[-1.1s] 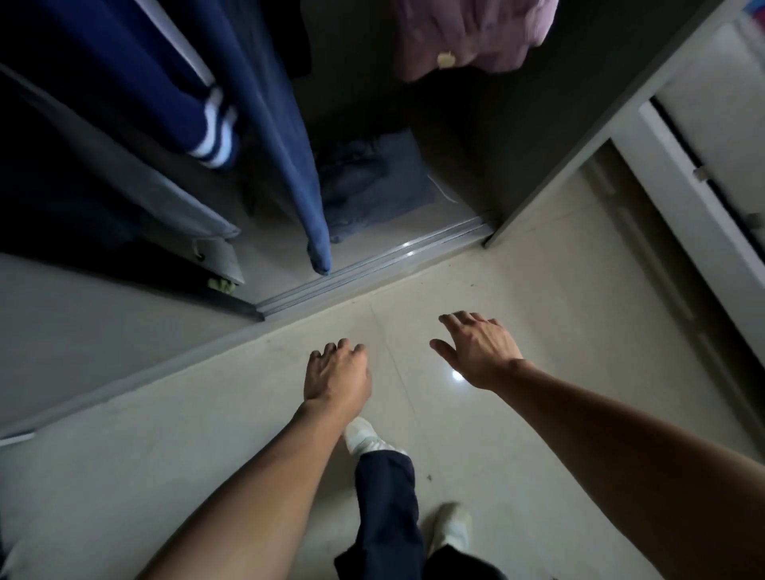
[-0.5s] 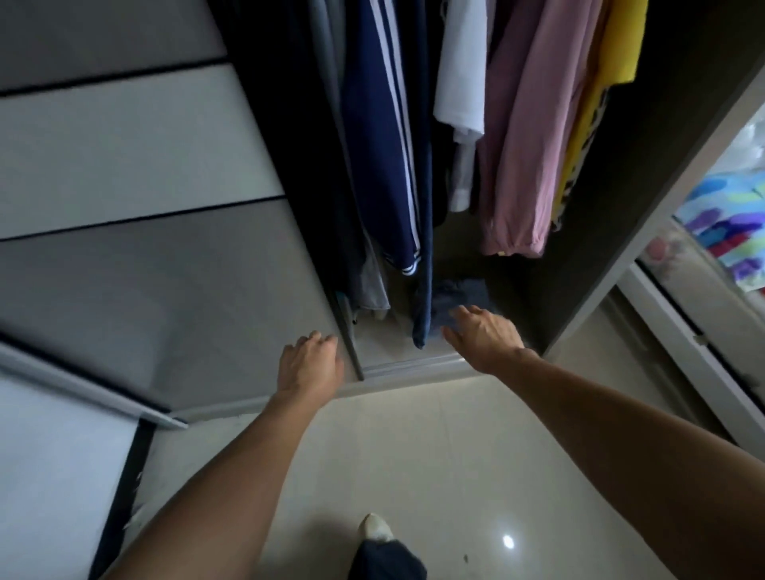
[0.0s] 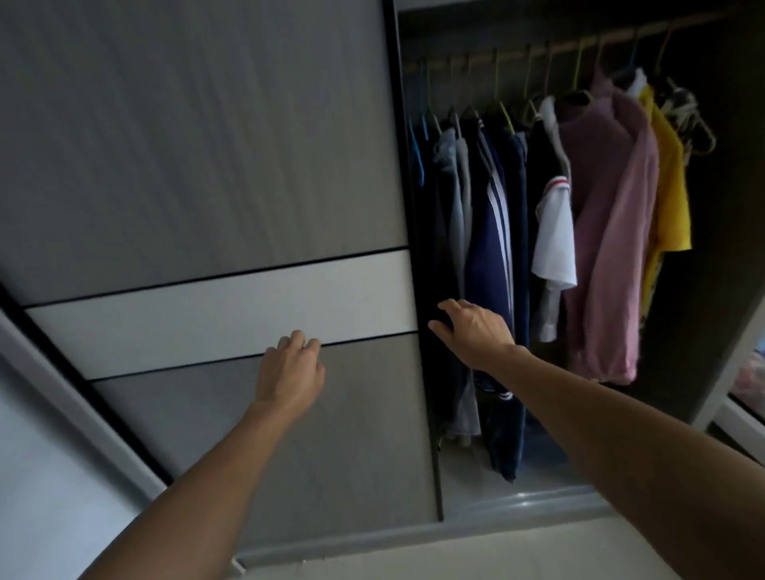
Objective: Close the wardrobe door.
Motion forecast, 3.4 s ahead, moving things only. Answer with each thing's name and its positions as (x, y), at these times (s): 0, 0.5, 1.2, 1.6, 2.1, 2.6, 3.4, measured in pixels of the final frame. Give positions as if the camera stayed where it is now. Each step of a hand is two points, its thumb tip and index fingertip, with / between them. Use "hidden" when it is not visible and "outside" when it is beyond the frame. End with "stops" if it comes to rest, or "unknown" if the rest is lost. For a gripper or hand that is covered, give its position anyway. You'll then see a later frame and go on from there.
gray sliding wardrobe door with white stripe: (245, 227) (186, 164) (238, 175) (284, 172) (418, 158) (529, 143) (612, 118)
left hand: (310, 371)/(306, 365) (228, 261)/(234, 230) (269, 257)/(266, 227) (318, 251)/(323, 219) (425, 235)/(438, 202) (515, 208)/(531, 183) (607, 185)/(624, 162)
right hand: (432, 319)/(441, 301) (343, 201)/(377, 173) (355, 208)/(388, 178) (414, 200)/(451, 169) (532, 179)/(574, 146) (632, 183)/(678, 163) (685, 183)/(735, 176)

